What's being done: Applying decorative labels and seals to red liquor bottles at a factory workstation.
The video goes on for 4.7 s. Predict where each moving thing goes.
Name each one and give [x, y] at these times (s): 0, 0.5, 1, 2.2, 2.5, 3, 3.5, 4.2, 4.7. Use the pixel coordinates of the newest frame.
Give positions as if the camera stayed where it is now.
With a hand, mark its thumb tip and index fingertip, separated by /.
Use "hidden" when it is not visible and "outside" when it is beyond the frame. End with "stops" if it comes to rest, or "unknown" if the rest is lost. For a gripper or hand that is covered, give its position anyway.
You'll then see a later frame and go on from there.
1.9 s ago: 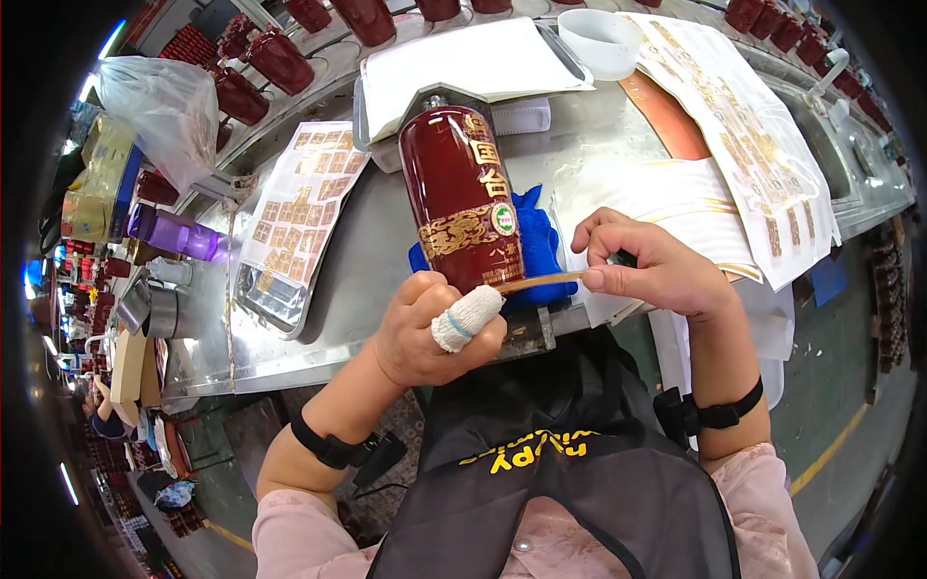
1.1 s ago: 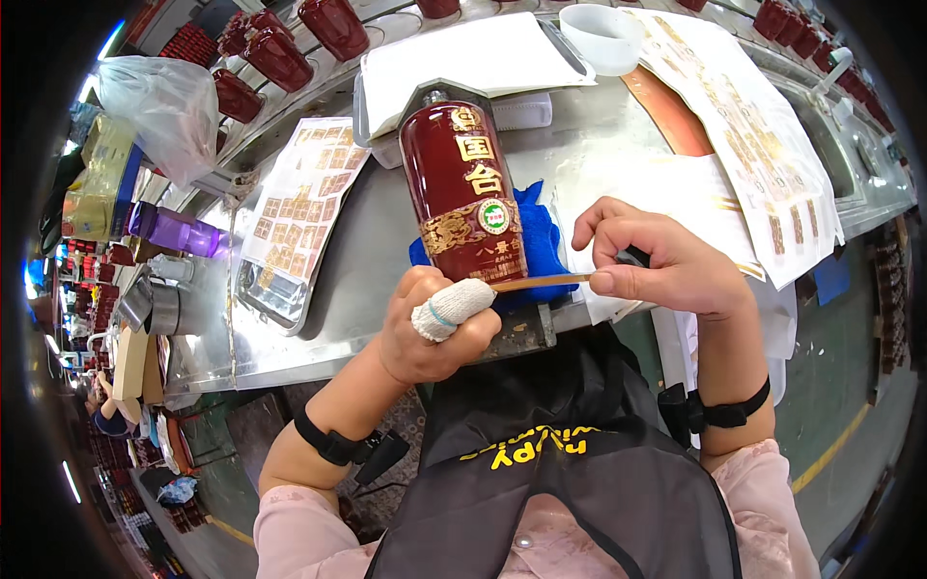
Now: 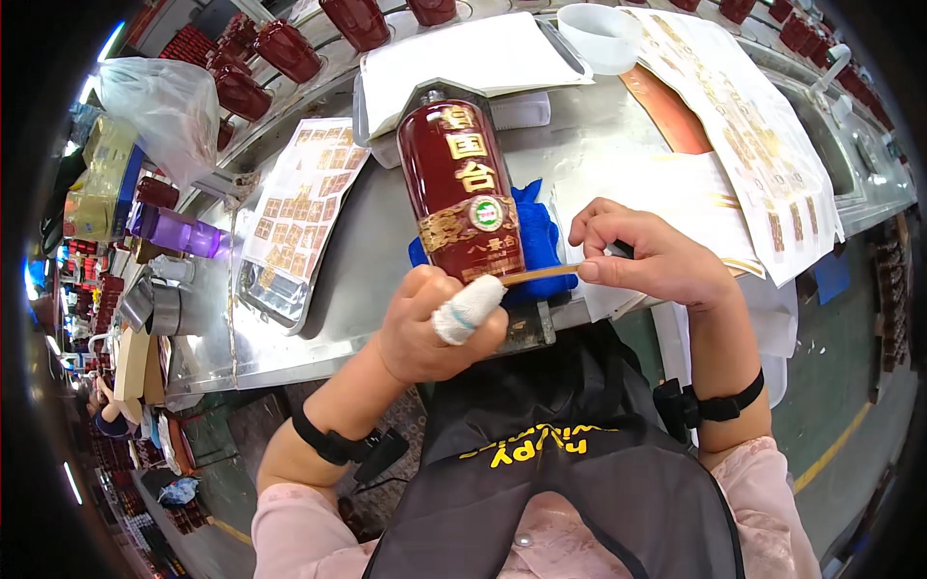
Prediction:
dark green scraper: [620, 249] [614, 248] [609, 249] [601, 247] [596, 249] [593, 248] stops
right hand: [583, 278]/[594, 266] [578, 278]/[599, 267] [574, 279]/[592, 268] [562, 279]/[583, 269] [558, 279]/[578, 271] [554, 279]/[575, 270] [556, 280]/[576, 272] [551, 278]/[572, 271] [548, 278]/[570, 271]

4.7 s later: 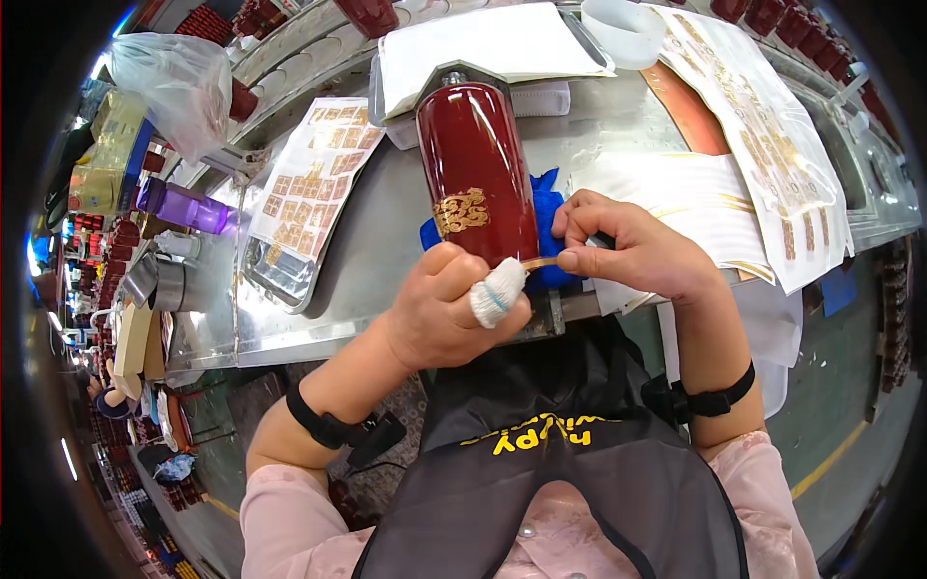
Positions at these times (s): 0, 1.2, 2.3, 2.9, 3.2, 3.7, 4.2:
thin gold decal strip: [539, 262] [518, 265] [518, 268] [516, 268] [522, 266] [477, 277] [469, 279]
dark green scraper: [601, 240] [587, 243] [594, 253] [576, 291] stops
left hand: [495, 304]/[511, 306] [485, 311]/[500, 312] [486, 303]/[501, 296] [504, 267]/[478, 235] stops
right hand: [560, 268]/[582, 262] [545, 271]/[567, 260] [555, 268]/[570, 261] [571, 277]/[554, 252] [568, 282]/[550, 258] stops

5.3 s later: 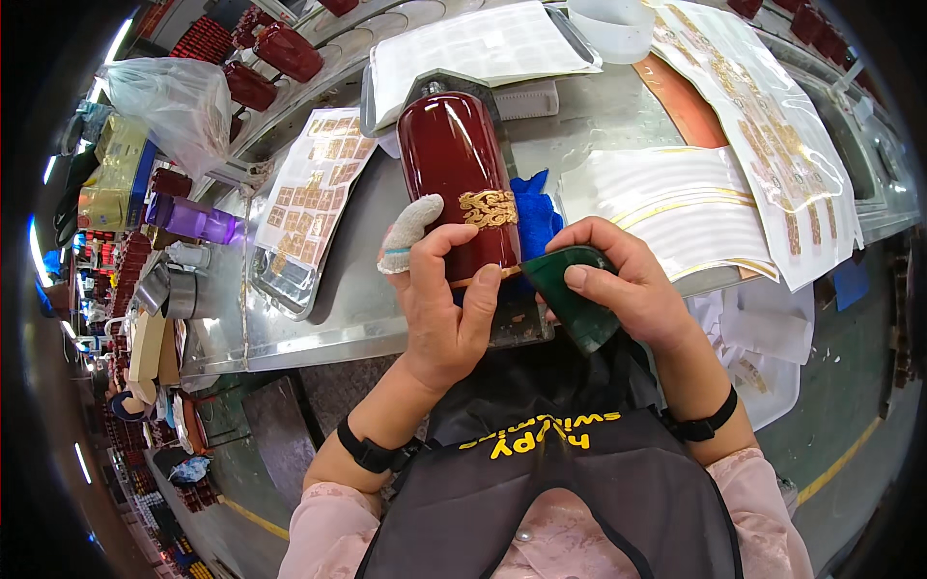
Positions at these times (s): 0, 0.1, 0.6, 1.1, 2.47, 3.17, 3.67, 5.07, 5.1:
thin gold decal strip: [508, 271] [508, 271] [462, 283] [501, 273] [484, 272] [493, 270] [474, 273] [496, 272] [501, 271]
dark green scraper: [572, 294] [570, 295] [558, 300] [562, 297] [530, 276] [545, 277] [541, 277] [561, 270] [558, 271]
left hand: [489, 274]/[466, 236] [490, 271]/[466, 235] [491, 271]/[465, 231] [486, 271]/[461, 230] [488, 277]/[461, 205] [503, 266]/[455, 191] [489, 280]/[423, 206] [502, 310]/[459, 233] [506, 308]/[473, 233]

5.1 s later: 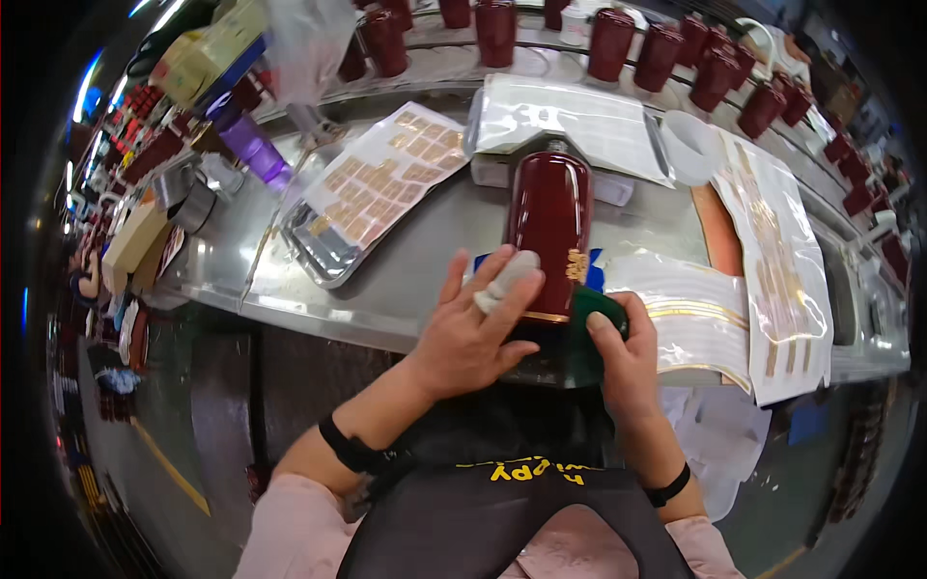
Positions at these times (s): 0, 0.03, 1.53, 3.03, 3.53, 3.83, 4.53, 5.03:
thin gold decal strip: [546, 316] [551, 316] [539, 323] [534, 330] stops
dark green scraper: [591, 333] [589, 333] hidden hidden hidden hidden [620, 234] [593, 286]
left hand: [535, 349]/[532, 272] [539, 349]/[544, 277] [532, 222]/[529, 227] [544, 205]/[514, 178] [548, 210]/[515, 177] [548, 211]/[513, 178] [543, 206]/[519, 178] [540, 205]/[517, 176]
right hand: [590, 316]/[595, 309] [590, 317]/[595, 309] [567, 229]/[594, 186] [566, 211]/[590, 189] unknown

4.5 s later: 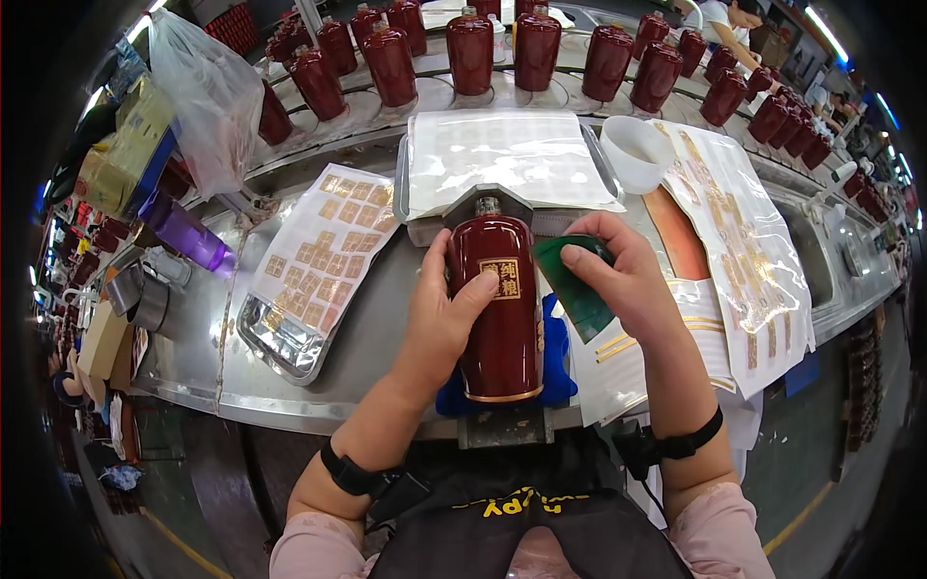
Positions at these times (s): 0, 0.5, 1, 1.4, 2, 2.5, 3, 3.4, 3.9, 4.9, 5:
red liquor bottle with gold lettering: [495, 304] [495, 302] [496, 305] [495, 299] [498, 307] [489, 306] [499, 302] [497, 311] [497, 304] [226, 507] [231, 535]
thin gold decal strip: [503, 397] [500, 396] [494, 398] [492, 392] [505, 398] [498, 397] [505, 395] [501, 401] [504, 400] [265, 456] [258, 495]
dark green scraper: [577, 282] [556, 348] [545, 354] [544, 346] [559, 305] [495, 337] [535, 316] [501, 292] [537, 339] hidden hidden
square gold character label: [500, 279] [502, 275] [503, 276] [502, 268] [503, 279] [498, 282] [506, 278] [503, 282] [501, 286] [242, 512] [245, 533]
left hand: [489, 273]/[460, 235] [486, 275]/[458, 234] [489, 278]/[460, 238] [488, 272]/[464, 230] [484, 285]/[456, 238] [455, 333]/[433, 272] [495, 415]/[475, 326] [461, 297]/[449, 231] [456, 204]/[501, 223] [182, 560]/[166, 538] [203, 576]/[191, 568]
right hand: [566, 253]/[567, 239] [557, 325]/[555, 300] [544, 331]/[547, 311] [545, 327]/[549, 303] [546, 303]/[542, 257] [529, 340]/[517, 327] [550, 321]/[547, 301] [501, 277]/[502, 261] [543, 343]/[542, 322] [399, 134]/[404, 125] [387, 148]/[391, 139]

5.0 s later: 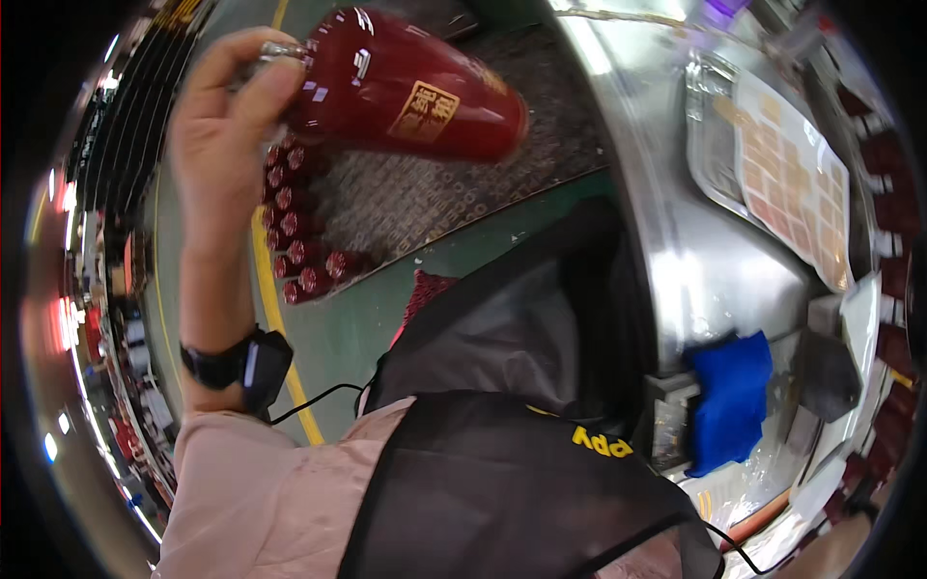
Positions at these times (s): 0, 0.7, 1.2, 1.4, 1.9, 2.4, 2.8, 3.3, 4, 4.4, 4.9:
red liquor bottle with gold lettering: [406, 90] [338, 234] hidden hidden hidden hidden hidden hidden hidden hidden hidden
plain red liquor bottle: hidden hidden hidden [848, 515] [764, 420] [787, 409] [783, 411] [774, 438] [778, 429] stops
glossy white decal sheet: [857, 347] [857, 347] [857, 347] [857, 347] [857, 347] [857, 347] [857, 347] [857, 347] [857, 347] [844, 361] [835, 358]
left hand: [277, 70]/[279, 44] [331, 231]/[322, 234] [357, 206]/[344, 196] [438, 124]/[446, 97] [663, 424]/[779, 386] [690, 415]/[799, 428] [696, 408]/[793, 428] [697, 427]/[795, 402] [827, 314]/[849, 301] [844, 304]/[826, 301] [854, 317]/[846, 316]

